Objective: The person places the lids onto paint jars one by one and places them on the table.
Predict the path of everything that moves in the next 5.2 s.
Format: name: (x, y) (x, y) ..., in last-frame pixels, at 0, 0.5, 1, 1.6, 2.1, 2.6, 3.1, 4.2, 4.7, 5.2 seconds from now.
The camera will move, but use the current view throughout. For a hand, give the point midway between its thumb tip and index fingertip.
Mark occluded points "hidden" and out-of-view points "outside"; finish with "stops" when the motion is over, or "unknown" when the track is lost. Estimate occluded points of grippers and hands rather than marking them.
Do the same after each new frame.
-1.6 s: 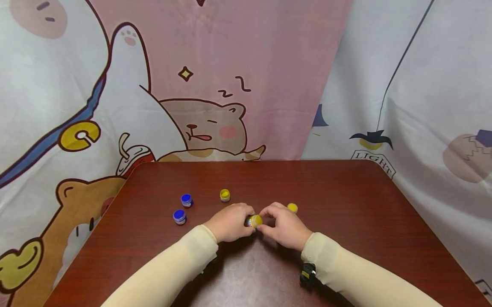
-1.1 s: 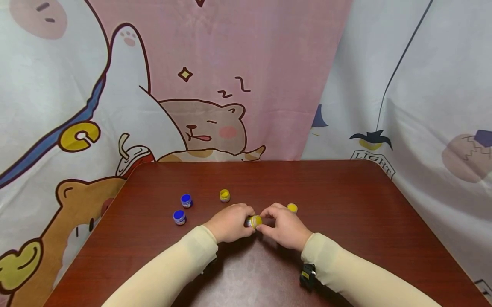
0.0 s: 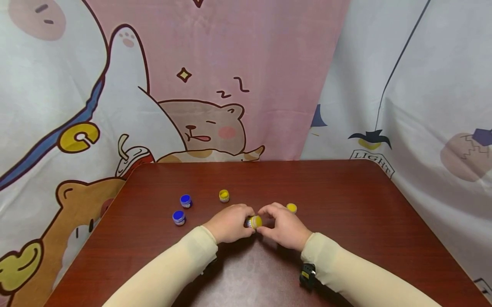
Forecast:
small yellow paint jar: (251, 223) (251, 223) (251, 223) (251, 223) (251, 223) (251, 223) (251, 222) (251, 223) (251, 222) (231, 216)
yellow jar lid: (257, 222) (257, 222) (257, 222) (257, 222) (257, 222) (257, 222) (256, 222) (257, 221) (256, 220) (235, 214)
right hand: (260, 225) (260, 226) (260, 226) (259, 226) (260, 226) (259, 226) (259, 226) (258, 227) (257, 225) (273, 212)

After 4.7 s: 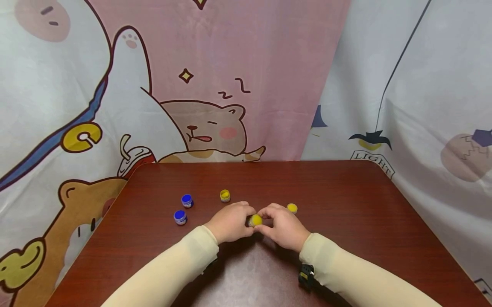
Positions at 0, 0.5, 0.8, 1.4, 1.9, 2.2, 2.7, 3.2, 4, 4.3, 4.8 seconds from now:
small yellow paint jar: (252, 222) (232, 216) (220, 216) (212, 219) stops
yellow jar lid: (257, 220) (236, 214) (222, 213) (214, 217) stops
left hand: (258, 227) (240, 221) (226, 219) (214, 219) (213, 218) (213, 218) (212, 220) (211, 220) (224, 201) (227, 197) (229, 198)
right hand: (258, 225) (273, 212) (292, 200) (312, 193) (321, 191) (322, 191) (319, 191) stops

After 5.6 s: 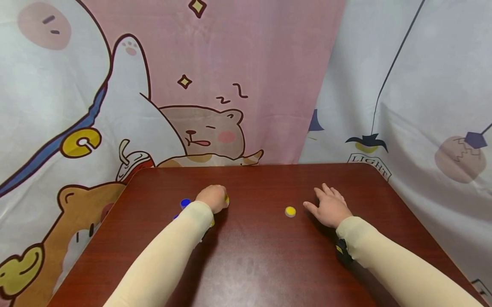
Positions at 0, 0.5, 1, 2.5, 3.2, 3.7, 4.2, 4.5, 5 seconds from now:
small yellow paint jar: (227, 200) (227, 201) (227, 201) (227, 200) (228, 200) (243, 205) (252, 210) stops
yellow jar lid: (290, 211) (290, 211) (289, 212) (288, 212) (280, 207) (267, 205) (262, 207) (260, 209) (259, 211)
left hand: (228, 202) (228, 201) (228, 201) (228, 203) (231, 201) (247, 207) (256, 214) (259, 216) (260, 216)
right hand: (313, 197) (293, 207) (292, 216) (293, 217) (282, 210) (268, 208) (264, 211) (262, 213) (261, 215)

